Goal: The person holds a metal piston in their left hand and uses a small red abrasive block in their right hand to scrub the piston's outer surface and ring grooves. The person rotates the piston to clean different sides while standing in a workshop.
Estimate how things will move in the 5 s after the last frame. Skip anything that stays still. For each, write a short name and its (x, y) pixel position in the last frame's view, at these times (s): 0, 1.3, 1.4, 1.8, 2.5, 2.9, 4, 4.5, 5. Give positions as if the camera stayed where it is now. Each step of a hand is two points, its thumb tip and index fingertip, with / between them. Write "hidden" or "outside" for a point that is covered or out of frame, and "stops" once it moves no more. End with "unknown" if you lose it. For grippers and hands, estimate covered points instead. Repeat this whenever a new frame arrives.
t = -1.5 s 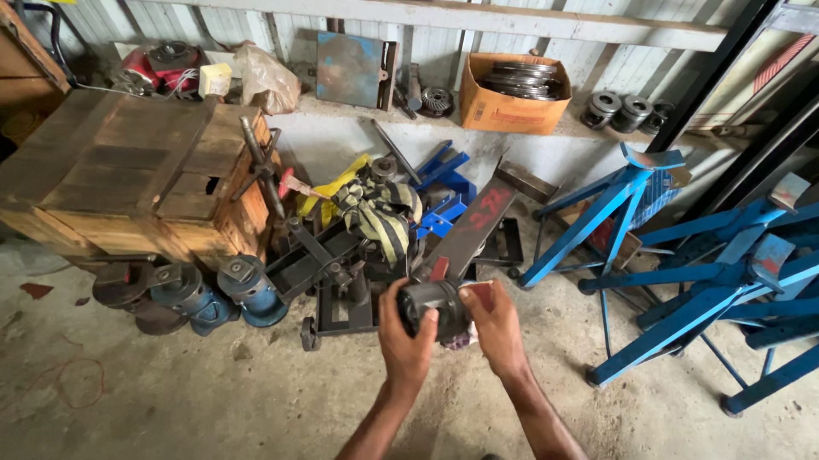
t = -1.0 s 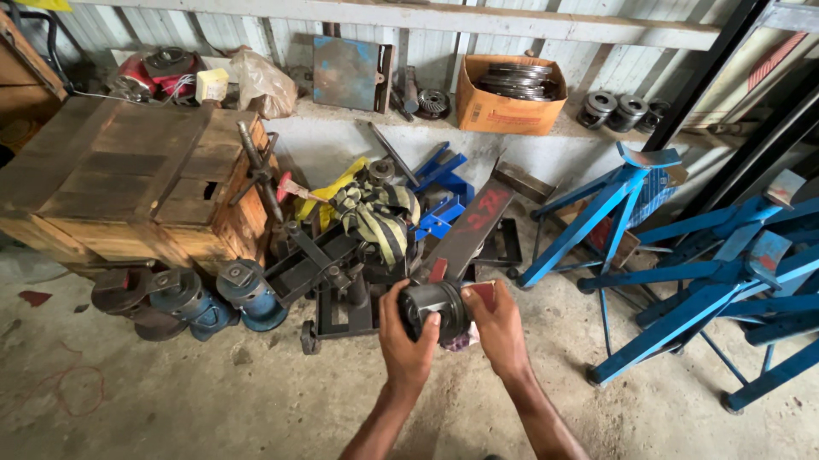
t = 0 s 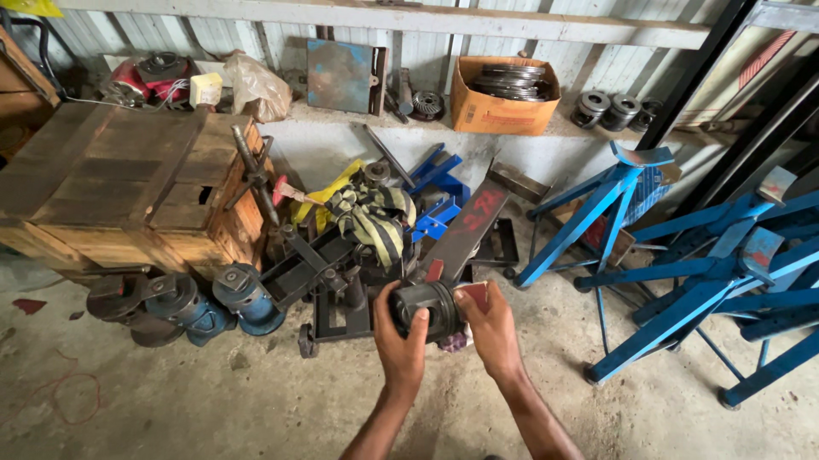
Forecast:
small red abrasive block: (472, 296) (479, 294) (467, 295) (462, 303) (468, 294) (473, 290) (457, 298) stops
left hand: (423, 308)/(396, 282) (402, 299)/(387, 282) (398, 298)/(384, 282) (412, 296)/(392, 280) (426, 306)/(398, 284) (436, 312)/(403, 283) (402, 296)/(386, 284) stops
right hand: (460, 293)/(463, 296) (478, 289)/(474, 287) (463, 296)/(460, 292) (452, 303)/(456, 300) (461, 295)/(462, 291) (466, 289)/(466, 288) (453, 299)/(453, 296) (444, 304)/(447, 300) (450, 307)/(453, 303)

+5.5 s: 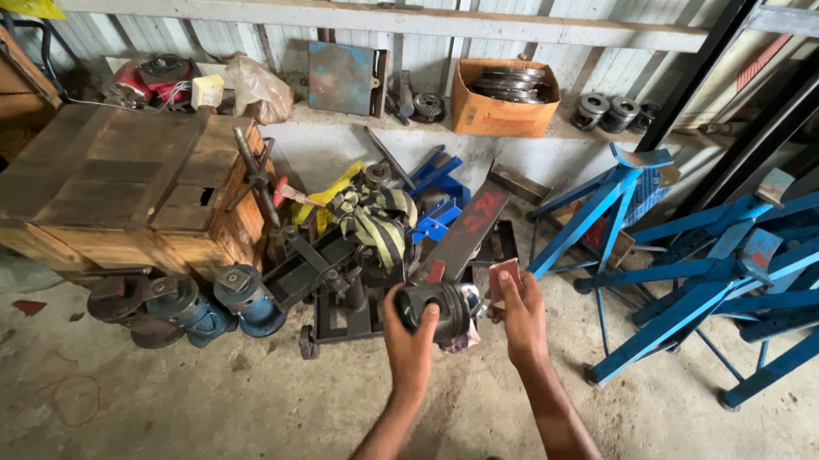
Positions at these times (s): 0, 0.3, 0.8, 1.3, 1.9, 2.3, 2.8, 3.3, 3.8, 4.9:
dark metal piston: (433, 310) (415, 304) (414, 303) (406, 303) (408, 303) (416, 307) (418, 308) (425, 309) stops
small red abrasive block: (504, 277) (476, 288) (466, 292) (464, 282) (465, 303) (458, 301) (460, 301) (470, 298) stops
left hand: (433, 306)/(403, 288) (408, 297)/(385, 284) (406, 295)/(383, 283) (394, 295)/(375, 287) (396, 296)/(380, 287) (409, 296)/(391, 285) (413, 300)/(391, 289) (432, 305)/(391, 287) (435, 315)/(396, 290) (436, 309)/(401, 282)
right hand: (506, 275)/(502, 281) (472, 297)/(475, 286) (470, 294)/(485, 282) (477, 299)/(475, 277) (464, 304)/(454, 291) (456, 308)/(455, 285) (454, 303)/(455, 298) (463, 295)/(467, 290) stops

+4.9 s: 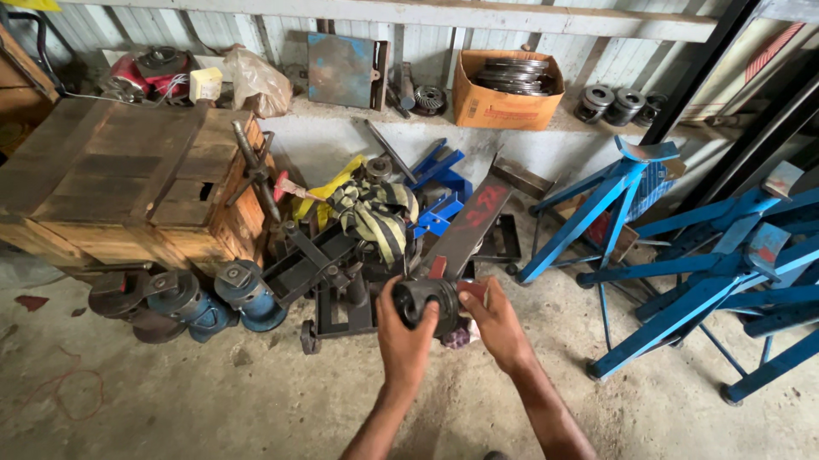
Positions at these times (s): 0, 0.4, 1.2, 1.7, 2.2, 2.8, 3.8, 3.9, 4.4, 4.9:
dark metal piston: (426, 305) (424, 305) (419, 308) (431, 305) (422, 305) (429, 308) (438, 302) (439, 302) (441, 294) (439, 294)
small red abrasive block: (472, 293) (470, 294) (461, 300) (501, 277) (469, 294) (472, 292) (477, 283) (479, 282) (491, 280) (479, 280)
left hand: (434, 304)/(399, 277) (432, 303)/(395, 278) (414, 295)/(395, 280) (432, 303)/(402, 277) (422, 300)/(396, 282) (431, 305)/(403, 288) (427, 288)/(413, 289) (430, 288)/(416, 287) (435, 284)/(418, 281) (434, 281)/(416, 285)
right hand: (463, 292)/(463, 288) (463, 294)/(462, 291) (454, 305)/(454, 300) (497, 273)/(491, 270) (460, 295)/(463, 295) (464, 290)/(466, 290) (480, 286)/(477, 278) (482, 287)/(478, 277) (495, 283)/(497, 267) (481, 285)/(486, 277)

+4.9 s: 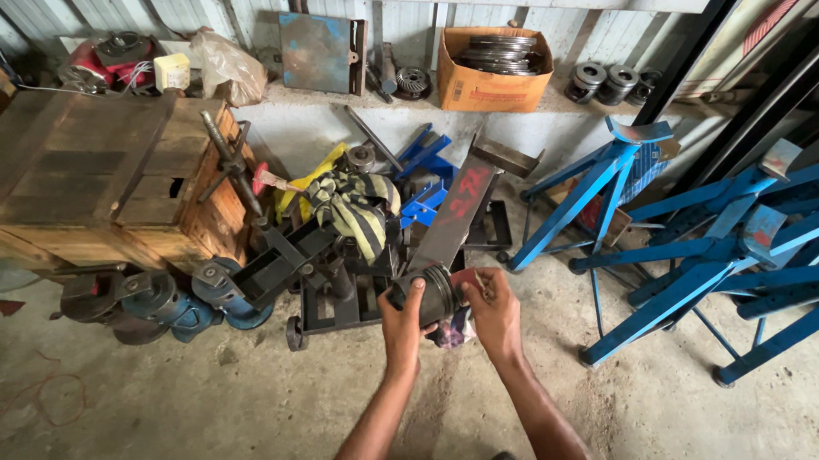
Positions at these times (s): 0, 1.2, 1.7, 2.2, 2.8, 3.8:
dark metal piston: (424, 295) (435, 299) (435, 294) stops
left hand: (417, 283)/(400, 285) (422, 281)/(415, 287) (423, 283)/(409, 286) (437, 296)/(415, 296) (436, 289)/(431, 284) (435, 283)/(427, 285)

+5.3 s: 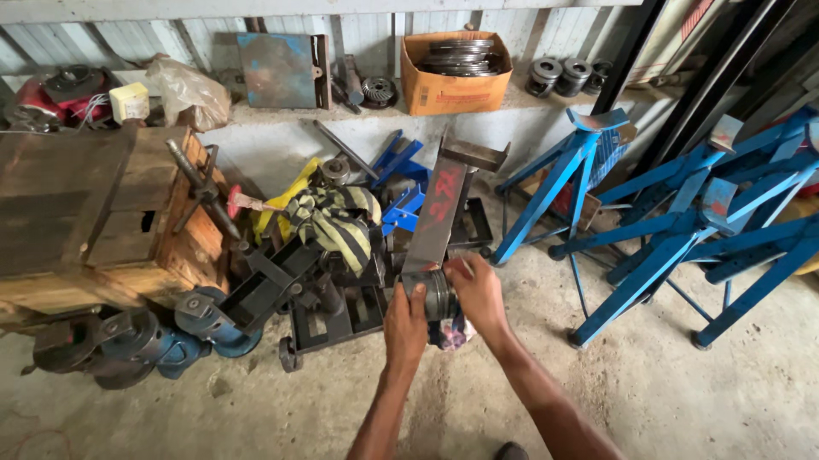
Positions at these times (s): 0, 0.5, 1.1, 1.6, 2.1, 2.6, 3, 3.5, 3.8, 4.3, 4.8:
small red abrasive block: (456, 267) (457, 265) (460, 284) (462, 292) (462, 280) (460, 273) (479, 270) (461, 281) (457, 280) (457, 280) (456, 299)
right hand: (452, 270)/(455, 262) (453, 267)/(461, 256) (452, 285)/(456, 284) (456, 290)/(462, 288) (456, 283)/(459, 280) (454, 273)/(458, 268) (474, 268)/(475, 263) (467, 289)/(462, 278) (467, 293)/(455, 284) (465, 291)/(453, 281) (468, 315)/(457, 305)

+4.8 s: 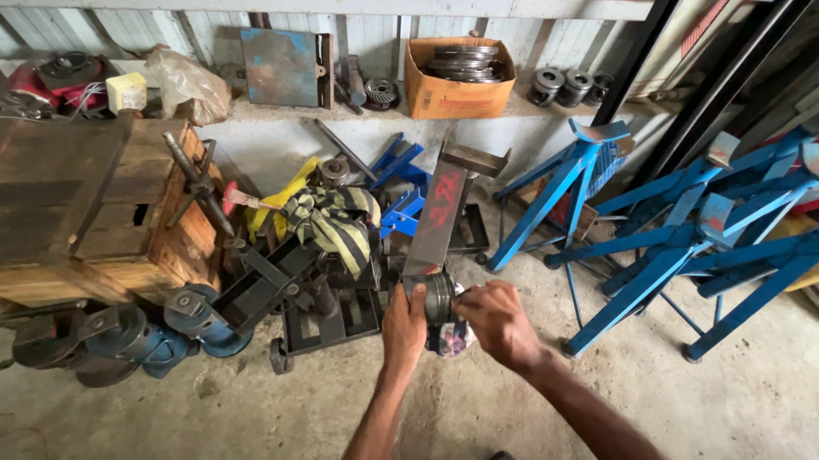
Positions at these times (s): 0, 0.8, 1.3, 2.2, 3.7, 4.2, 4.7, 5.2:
small red abrasive block: (459, 302) (455, 274) (452, 271) (445, 269) (457, 280) (457, 289) (456, 296) (459, 289)
right hand: (470, 318)/(460, 309) (466, 295)/(455, 280) (462, 284)/(452, 276) (460, 281)/(446, 269) (470, 297)/(455, 285) (467, 305)/(453, 293) (467, 308)/(456, 302) (475, 302)/(460, 293)

